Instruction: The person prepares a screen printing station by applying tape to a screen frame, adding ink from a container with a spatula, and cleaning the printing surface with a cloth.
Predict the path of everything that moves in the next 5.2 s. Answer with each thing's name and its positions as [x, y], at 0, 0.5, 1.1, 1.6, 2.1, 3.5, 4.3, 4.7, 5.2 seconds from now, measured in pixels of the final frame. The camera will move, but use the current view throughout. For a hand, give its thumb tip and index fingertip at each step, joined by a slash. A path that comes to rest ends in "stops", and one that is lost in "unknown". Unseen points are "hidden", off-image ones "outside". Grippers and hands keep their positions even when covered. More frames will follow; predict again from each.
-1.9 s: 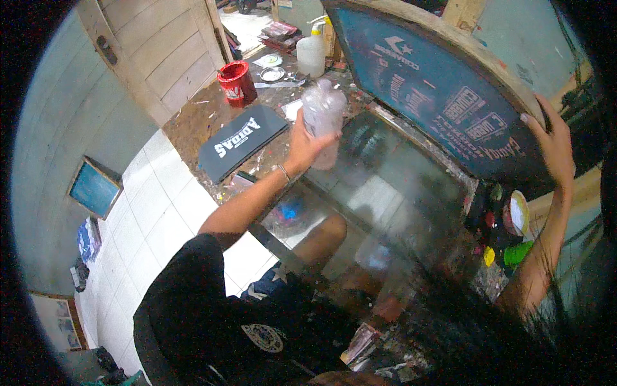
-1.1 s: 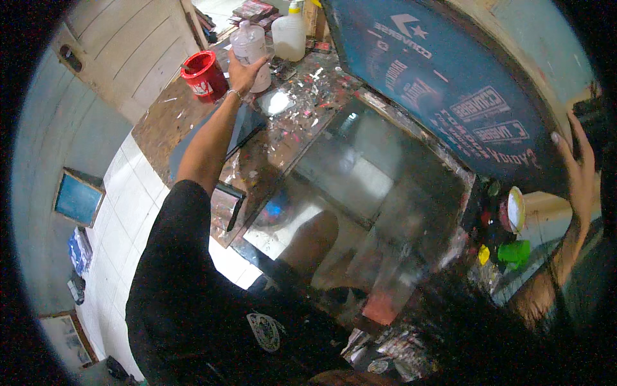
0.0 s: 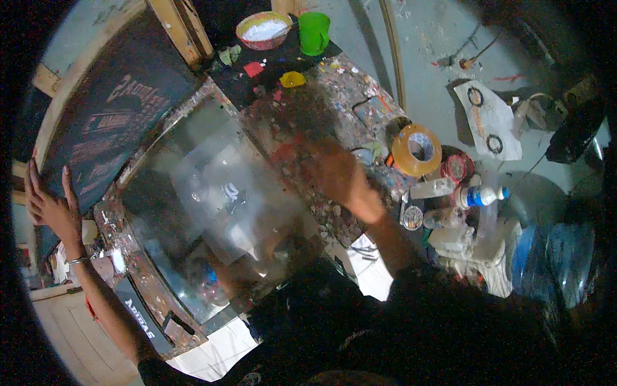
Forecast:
wooden screen printing frame with blue mesh: [111, 111] [103, 128] [98, 118] [93, 121] [101, 176] [104, 170] stops
small stained wad of rag: [364, 154] [374, 157] [250, 54] [245, 28] [255, 102] [236, 186] [233, 170] [232, 186] [242, 176]
left hand: [57, 167]/[32, 159] [64, 156]/[32, 150] [67, 151]/[34, 147] [63, 143]/[31, 138] [66, 147]/[31, 144] [79, 161]/[38, 152] [79, 166]/[39, 158] stops
right hand: [310, 165]/[307, 143] [377, 174]/[383, 166] [244, 62]/[248, 60] [247, 20]/[248, 25] [262, 102]/[261, 100] [254, 185]/[241, 183] [249, 175]/[238, 174] [250, 185]/[237, 186] [263, 185]/[250, 183]

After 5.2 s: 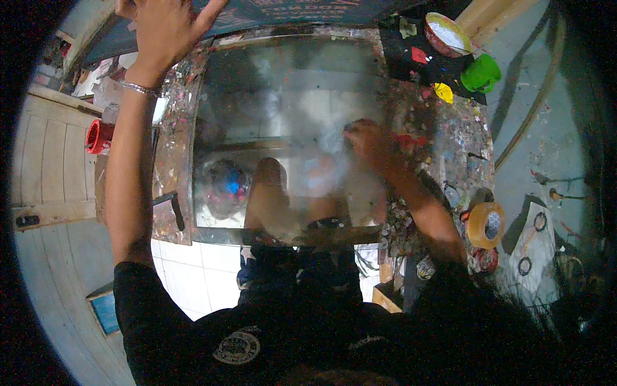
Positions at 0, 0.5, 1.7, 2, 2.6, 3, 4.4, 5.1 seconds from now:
wooden screen printing frame with blue mesh: [265, 10] [270, 7] [261, 0] [256, 0] outside [265, 1] [265, 3] outside
small stained wad of rag: [347, 130] [354, 120] [335, 94] [310, 100] [353, 111] [347, 147] [318, 163] [307, 167]
right hand: [352, 151]/[343, 140] [356, 139]/[348, 132] [340, 103]/[336, 99] [312, 108]/[308, 106] [356, 123]/[350, 115] [344, 160]/[340, 149] [324, 175]/[329, 149] [313, 180]/[310, 168]

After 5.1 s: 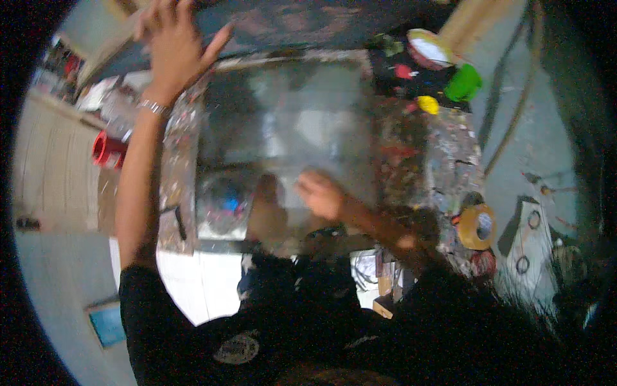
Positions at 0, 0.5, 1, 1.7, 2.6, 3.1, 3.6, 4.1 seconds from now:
wooden screen printing frame with blue mesh: [265, 24] [277, 3] outside [252, 20] [264, 31] [253, 36] [255, 29] [258, 22]
green cloth: [392, 45] [392, 45] [364, 42] [365, 110] [337, 162] [340, 138] [296, 179] [304, 130]
small stained wad of rag: [302, 180] [413, 83] [407, 86] [398, 90] stops
left hand: [236, 17]/outside outside outside outside [235, 6]/outside [236, 9]/outside [226, 12]/outside [232, 9]/outside
right hand: [308, 193]/[305, 182] [409, 87]/[409, 80] [371, 46]/[379, 38] [359, 143]/[363, 121] [346, 155]/[345, 149] [343, 155]/[335, 136] [301, 194]/[292, 173] [300, 149]/[295, 128]

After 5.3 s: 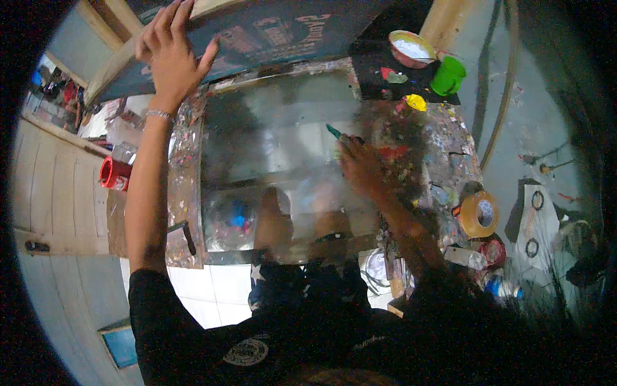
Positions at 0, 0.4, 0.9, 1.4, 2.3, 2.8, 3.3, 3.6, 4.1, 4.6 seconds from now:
wooden screen printing frame with blue mesh: [241, 43] [254, 22] [254, 30] [242, 41] [253, 38] [253, 40] [246, 50] [245, 50] [244, 32] [250, 37]
translucent plastic sheet: [323, 172] [323, 172] [327, 172] [374, 151] [423, 143] stops
green cloth: [344, 143] [336, 145] [307, 148] [399, 139] [333, 129] [341, 130] [340, 131] [341, 128] [351, 116] [381, 66]
left hand: [224, 34]/outside [225, 17]/outside [222, 10]/outside [229, 18]/outside [231, 23]/outside [226, 22]/outside [231, 18]/outside [231, 17]/outside [229, 18]/outside [221, 26]/outside
right hand: [335, 170]/[334, 151] [346, 164]/[340, 151] [299, 168]/[276, 166] [407, 156]/[397, 145] [334, 128]/[341, 113] [343, 141]/[335, 126] [348, 142]/[343, 126] [347, 139]/[344, 123] [357, 114]/[360, 106] [403, 49]/[406, 48]

